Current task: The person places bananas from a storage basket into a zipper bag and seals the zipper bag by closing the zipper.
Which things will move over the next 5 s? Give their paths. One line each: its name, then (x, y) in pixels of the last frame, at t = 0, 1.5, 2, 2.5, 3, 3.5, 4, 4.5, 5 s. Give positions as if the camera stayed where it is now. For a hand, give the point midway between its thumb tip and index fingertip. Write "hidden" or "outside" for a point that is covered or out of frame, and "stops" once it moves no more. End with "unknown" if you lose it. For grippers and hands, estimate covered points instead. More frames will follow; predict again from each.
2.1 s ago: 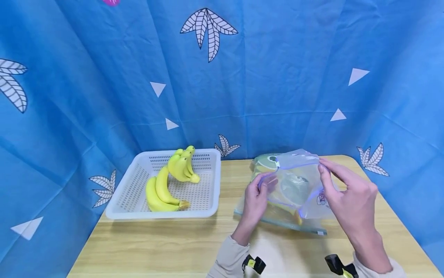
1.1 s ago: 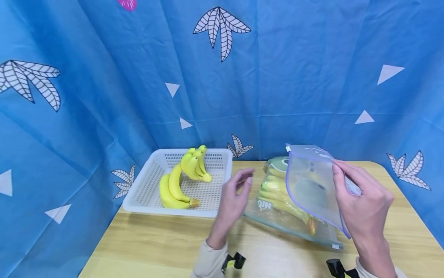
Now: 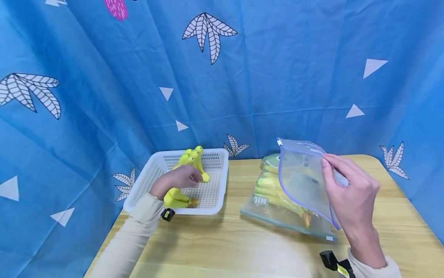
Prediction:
banana bunch with brownish stem: (175, 199) (171, 190) (172, 196) (176, 191) (190, 179) (215, 183) (245, 193) (271, 185) (280, 177)
clear bag with purple zipper: (307, 178) (311, 178) (310, 178) (307, 178) (306, 179) (305, 179) (308, 176) (301, 177) (299, 173)
left hand: (196, 183) (182, 205) (184, 193) (180, 182) (182, 165) (201, 171) (229, 183) (261, 182) (284, 184)
right hand: (322, 158) (330, 159) (327, 159) (324, 159) (324, 161) (322, 163) (317, 164) (313, 166) (310, 170)

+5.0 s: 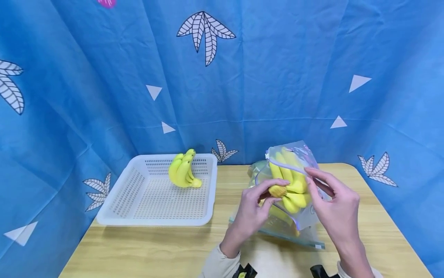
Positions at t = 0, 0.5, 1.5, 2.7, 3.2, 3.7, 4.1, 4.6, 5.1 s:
banana bunch with brownish stem: (289, 184) (290, 177) (306, 164) (313, 160) (311, 162) (313, 163) (315, 163) stops
banana bunch with yellow stem: (183, 171) (183, 171) (183, 171) (183, 171) (183, 171) (183, 171) (183, 171) (197, 173) (201, 170)
clear bag with purple zipper: (296, 180) (294, 172) (309, 169) (305, 168) (305, 169) (304, 169) (306, 168) stops
left hand: (281, 191) (284, 189) (309, 194) (302, 185) (277, 183) (227, 160) (199, 149) (188, 158) (184, 155)
right hand: (306, 177) (312, 192) (316, 197) (313, 193) (321, 181) (322, 177) stops

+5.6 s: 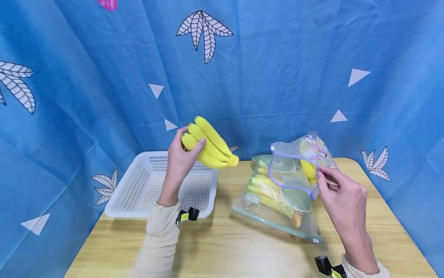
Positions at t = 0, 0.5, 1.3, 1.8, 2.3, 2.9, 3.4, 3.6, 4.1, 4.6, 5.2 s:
banana bunch with brownish stem: (312, 158) (310, 158) (310, 155) (310, 156) (313, 155) (314, 159) (317, 165) (317, 168) (317, 198) (318, 197) (321, 203)
banana bunch with yellow stem: (208, 145) (245, 162) (277, 175) (281, 180) (283, 175) (284, 172) (284, 173) (284, 171) (270, 155) (274, 170) (276, 191)
clear bag with purple zipper: (303, 164) (302, 163) (304, 159) (302, 161) (304, 160) (305, 164) (307, 167) (309, 169) (316, 185) (316, 186) (317, 189)
left hand: (196, 135) (232, 152) (270, 172) (278, 185) (277, 180) (276, 175) (282, 174) (278, 170) (250, 156) (258, 160) (269, 172)
right hand: (319, 171) (317, 172) (308, 175) (309, 176) (311, 174) (310, 174) (304, 178) (306, 177) (313, 176) (311, 176) (318, 177)

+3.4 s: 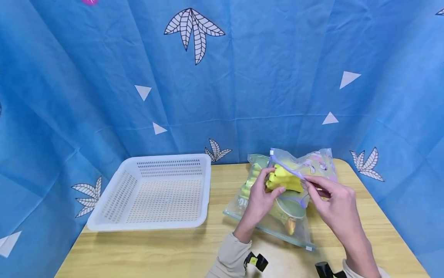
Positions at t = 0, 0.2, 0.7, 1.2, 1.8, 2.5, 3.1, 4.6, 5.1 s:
banana bunch with brownish stem: (316, 169) (316, 172) (317, 204) (318, 202) (322, 209) (327, 210) (331, 195) (329, 179) (324, 174)
banana bunch with yellow stem: (284, 179) (284, 178) (268, 163) (273, 178) (276, 199) (281, 206) (285, 204) (299, 183) (306, 182)
clear bag with purple zipper: (305, 171) (308, 174) (316, 190) (316, 191) (317, 194) (320, 198) (320, 195) (316, 182) (314, 182)
left hand: (278, 179) (274, 174) (245, 161) (254, 165) (265, 177) (279, 203) (292, 196) (282, 179) (295, 189)
right hand: (303, 182) (305, 182) (312, 180) (310, 181) (317, 182) (327, 184) (319, 210) stops

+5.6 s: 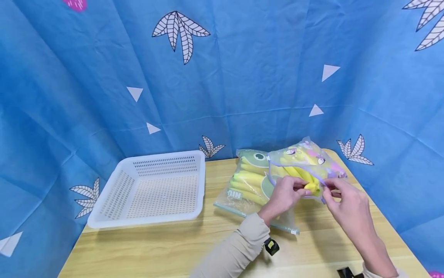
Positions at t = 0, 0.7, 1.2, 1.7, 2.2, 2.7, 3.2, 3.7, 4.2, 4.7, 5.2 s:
banana bunch with brownish stem: (311, 158) (321, 163) (321, 163) (322, 165) (308, 160) (288, 155) stops
banana bunch with yellow stem: (302, 175) (319, 182) (318, 185) (317, 189) (306, 183) (289, 175) stops
clear bag with purple zipper: (307, 167) (319, 174) (321, 177) (320, 180) (307, 175) (289, 169) stops
left hand: (308, 188) (284, 182) (290, 192) (286, 196) (276, 199) (266, 193) (271, 195) (270, 196) stops
right hand: (323, 187) (359, 182) (360, 193) (353, 198) (328, 184) (314, 178) (324, 193) (287, 211) (280, 204) (277, 203) (275, 203)

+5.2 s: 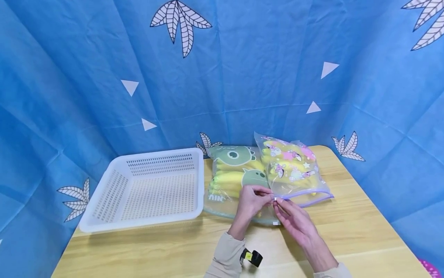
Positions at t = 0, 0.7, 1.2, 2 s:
right hand: (277, 201) (288, 200) (290, 199) (321, 197)

